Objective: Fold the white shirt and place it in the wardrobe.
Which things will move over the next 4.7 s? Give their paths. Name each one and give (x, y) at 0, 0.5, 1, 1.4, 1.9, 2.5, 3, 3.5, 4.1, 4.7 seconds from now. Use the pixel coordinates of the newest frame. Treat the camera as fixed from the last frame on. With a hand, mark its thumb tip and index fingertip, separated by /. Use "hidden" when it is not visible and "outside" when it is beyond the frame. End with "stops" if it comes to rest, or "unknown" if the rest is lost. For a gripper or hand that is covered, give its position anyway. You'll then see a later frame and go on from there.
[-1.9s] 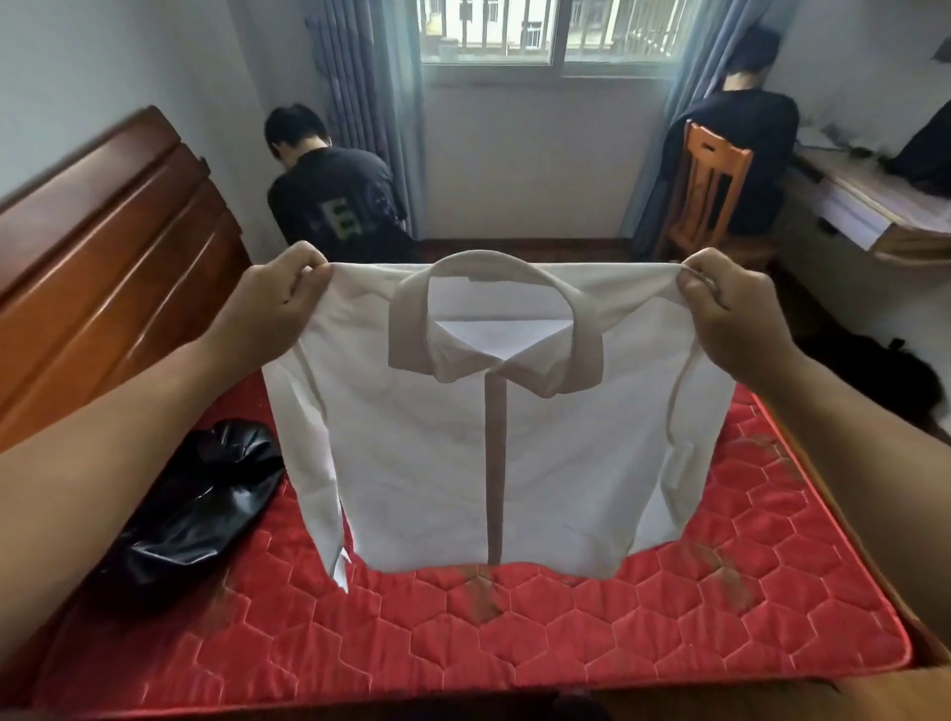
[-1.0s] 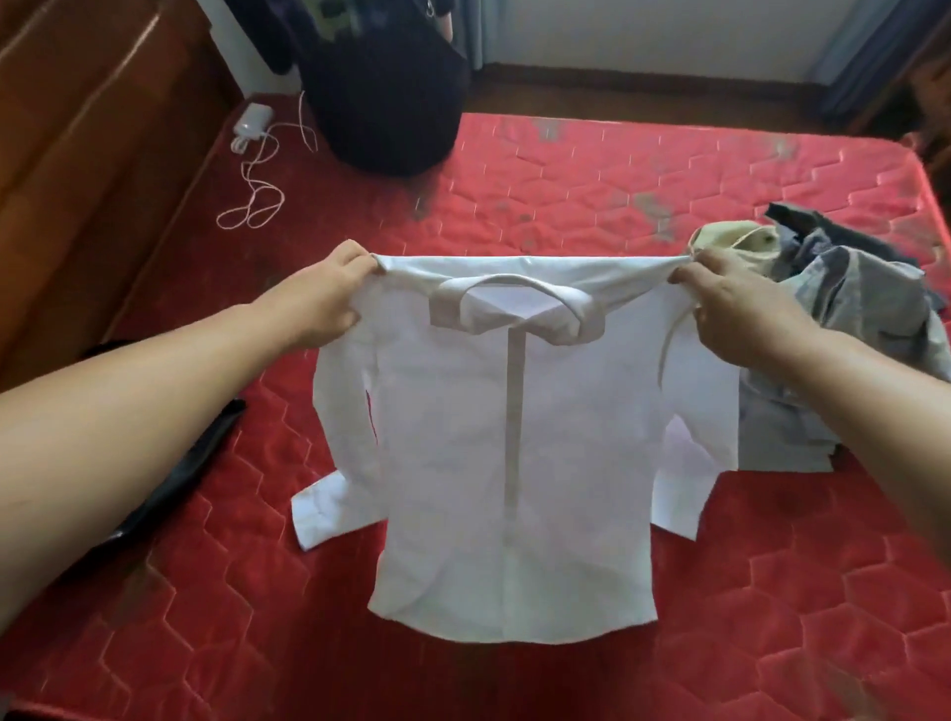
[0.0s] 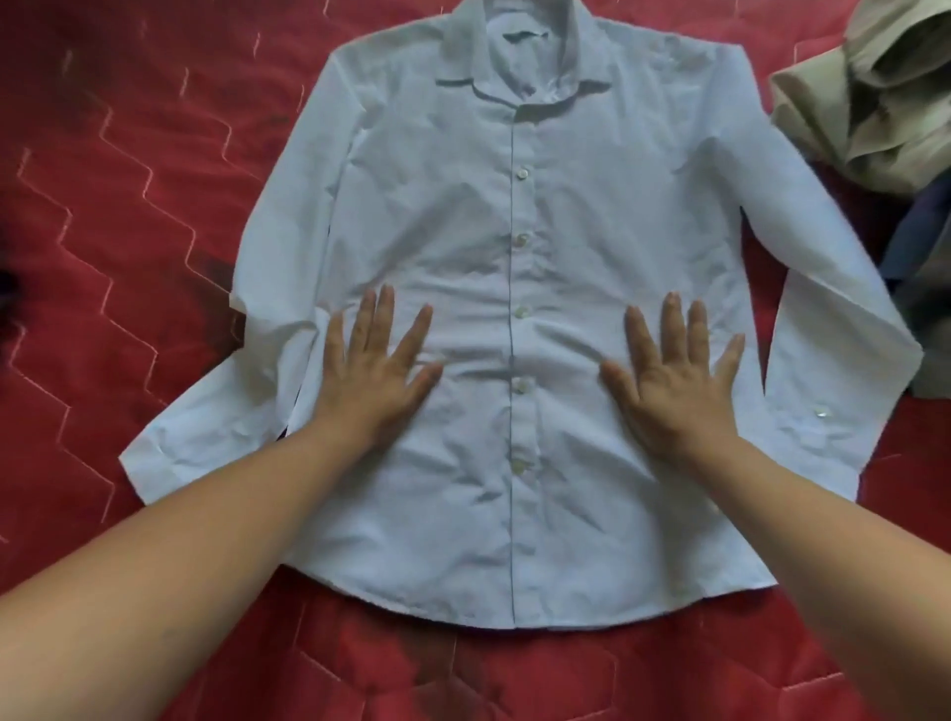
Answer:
white button-up shirt: (520, 320) (522, 327) (519, 387) (512, 447) (513, 438) (536, 444) (520, 435) stops
left hand: (433, 368)/(420, 309) (336, 552)/(327, 502) (259, 602)/(275, 586) (289, 632)/(284, 584) (475, 533)/(465, 464) (720, 435)/(718, 402) (605, 421)/(601, 443) (649, 500)/(619, 416) (591, 480)/(591, 491) (542, 582)/(562, 557)
right hand: (607, 364)/(635, 312) (722, 563)/(739, 528) (765, 649)/(755, 649) (732, 671)/(742, 633) (599, 532)/(617, 464) (935, 420)/outside (665, 520)/(664, 518) (758, 458)/(752, 461) (654, 564)/(666, 526) (610, 638)/(609, 630)

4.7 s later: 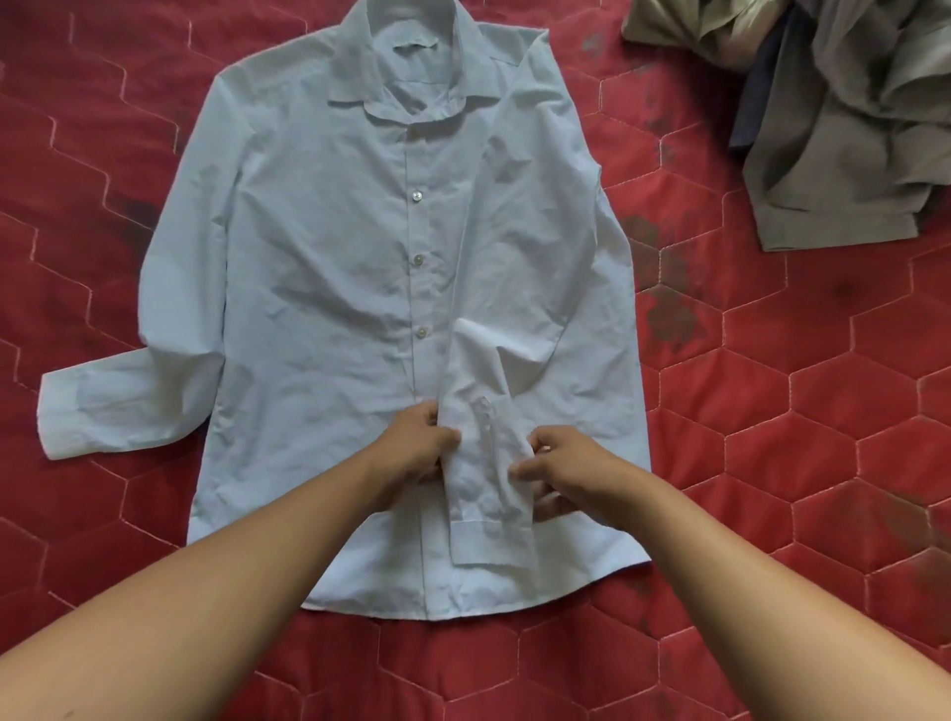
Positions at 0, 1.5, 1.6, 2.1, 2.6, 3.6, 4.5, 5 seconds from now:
white button-up shirt: (422, 324) (423, 317) (427, 311) (422, 320) (422, 320) (420, 324) (427, 319) (425, 301)
left hand: (457, 439)/(475, 421) (482, 322)/(473, 277) (474, 351)/(460, 303) (484, 502)/(488, 439) (109, 407)/(70, 336) (255, 458)/(256, 439) (240, 254)/(234, 239) (317, 232)/(299, 181)
right hand: (512, 471)/(514, 468) (506, 203)/(526, 148) (508, 200)/(529, 144) (479, 273)/(485, 224) (316, 414)/(319, 372) (364, 480)/(384, 477) (383, 346)/(400, 329) (331, 249)/(341, 195)

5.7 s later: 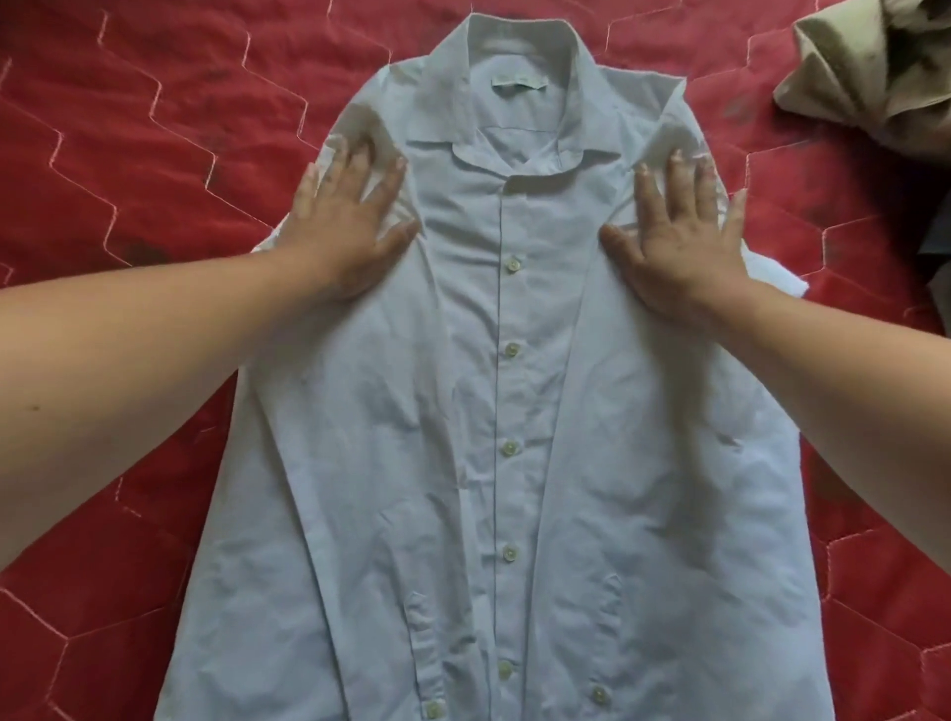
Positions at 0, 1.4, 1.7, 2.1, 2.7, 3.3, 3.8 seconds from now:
white button-up shirt: (510, 416) (510, 447) (503, 479) (510, 463) (506, 309) (522, 419) (534, 643)
left hand: (409, 219)/(393, 151) outside outside (325, 653)/(377, 626) (443, 414)/(435, 319) (381, 598)/(397, 587) (434, 547)/(443, 474)
right hand: (610, 226)/(648, 165) outside outside (714, 688)/(673, 648) (588, 429)/(601, 363) (659, 611)/(645, 589) (628, 554)/(626, 503)

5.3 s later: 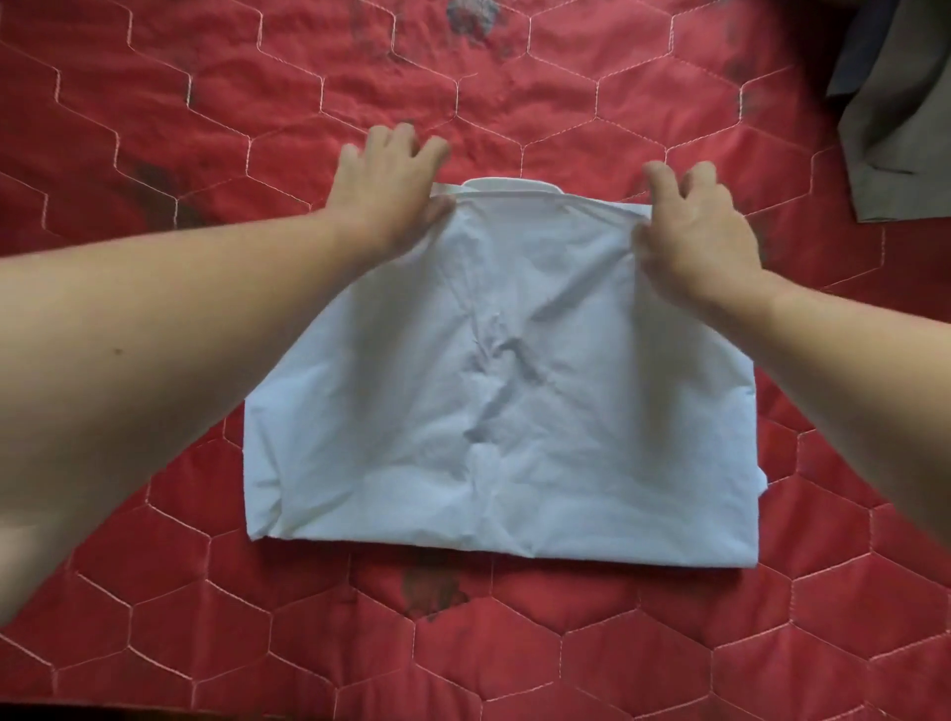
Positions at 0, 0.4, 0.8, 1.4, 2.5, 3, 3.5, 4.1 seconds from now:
white button-up shirt: (505, 379) (504, 385) (504, 385) (508, 395) (682, 418) (654, 385) (647, 397) (464, 301)
left hand: (449, 195)/(435, 158) (463, 375)/(461, 313) (377, 374)/(343, 315) (324, 387)/(277, 374) (616, 423)/(606, 362) (608, 316)/(624, 251) (529, 472)/(525, 428) (423, 339)/(406, 273)
right hand: (649, 227)/(651, 181) (537, 375)/(551, 313) (550, 366)/(576, 298) (506, 467)/(509, 390) (730, 420)/(744, 376) (690, 351)/(702, 341) (699, 359)/(703, 356) (527, 338)/(535, 261)

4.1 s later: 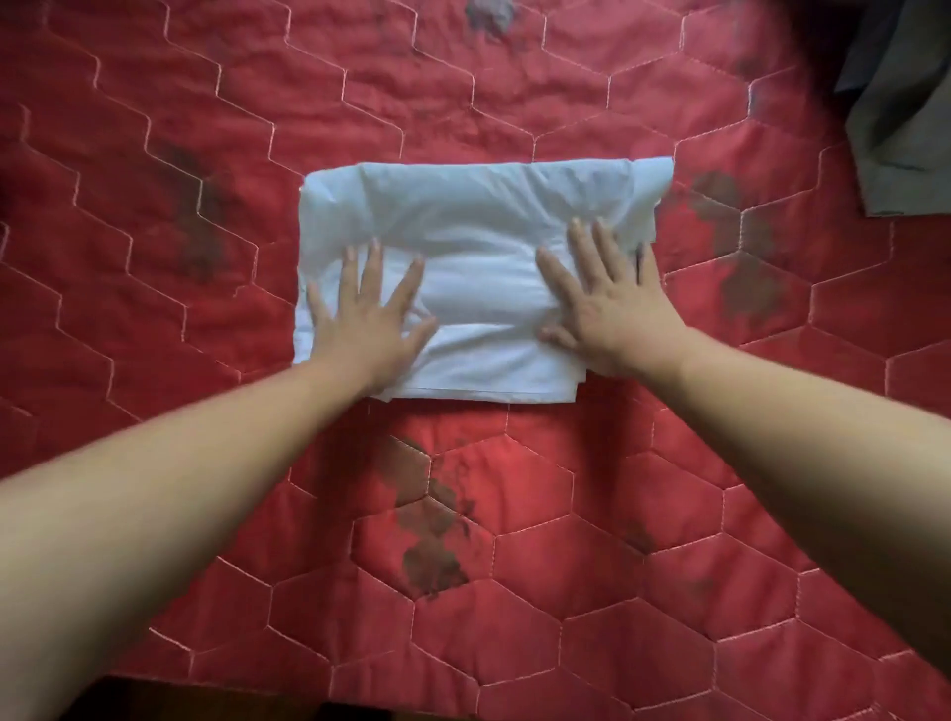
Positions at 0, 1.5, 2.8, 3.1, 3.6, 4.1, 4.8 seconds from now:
white button-up shirt: (475, 279) (467, 276) (594, 280) (533, 289) (524, 307) (512, 332) (510, 350)
left hand: (434, 322)/(419, 257) (363, 307)/(369, 282) (580, 367)/(575, 290) (469, 320)/(494, 248) (467, 347)/(431, 334) (506, 339)/(486, 269) (448, 306)/(411, 300)
right hand: (536, 324)/(545, 248) (459, 267)/(486, 237) (588, 260)/(598, 204) (598, 291)/(639, 268) (622, 335)/(645, 282) (538, 347)/(555, 271) (582, 324)/(603, 303)

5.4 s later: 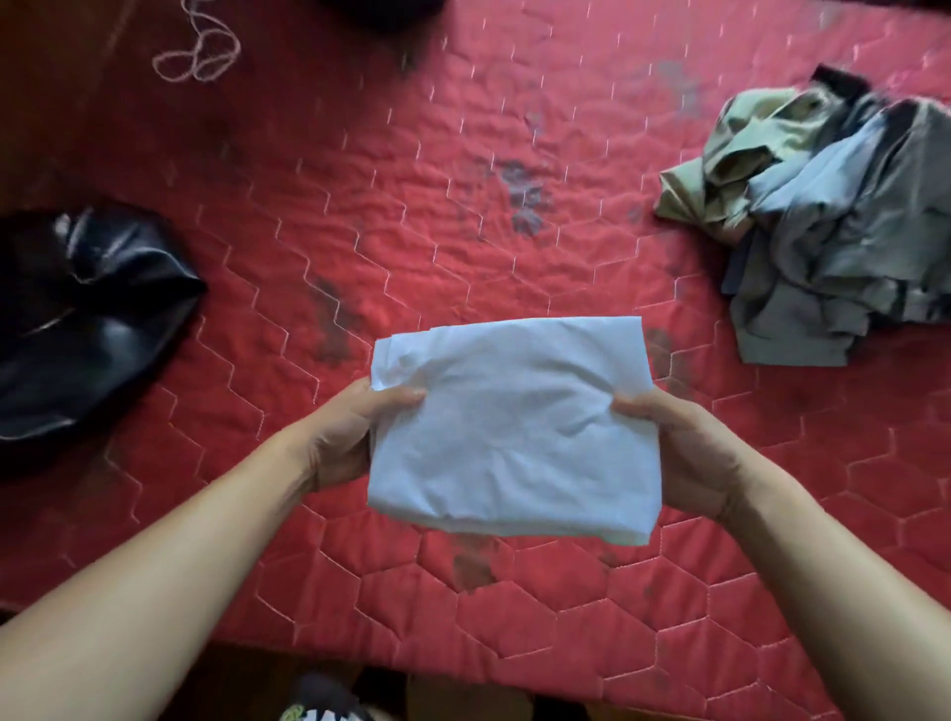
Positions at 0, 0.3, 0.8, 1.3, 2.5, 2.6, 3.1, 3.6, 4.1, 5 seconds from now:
white button-up shirt: (516, 428) (397, 435) hidden hidden hidden hidden hidden hidden hidden hidden
left hand: (429, 395)/(442, 384) (221, 364)/(309, 346) unknown
right hand: (608, 407)/(569, 386) (773, 425)/(542, 324) unknown

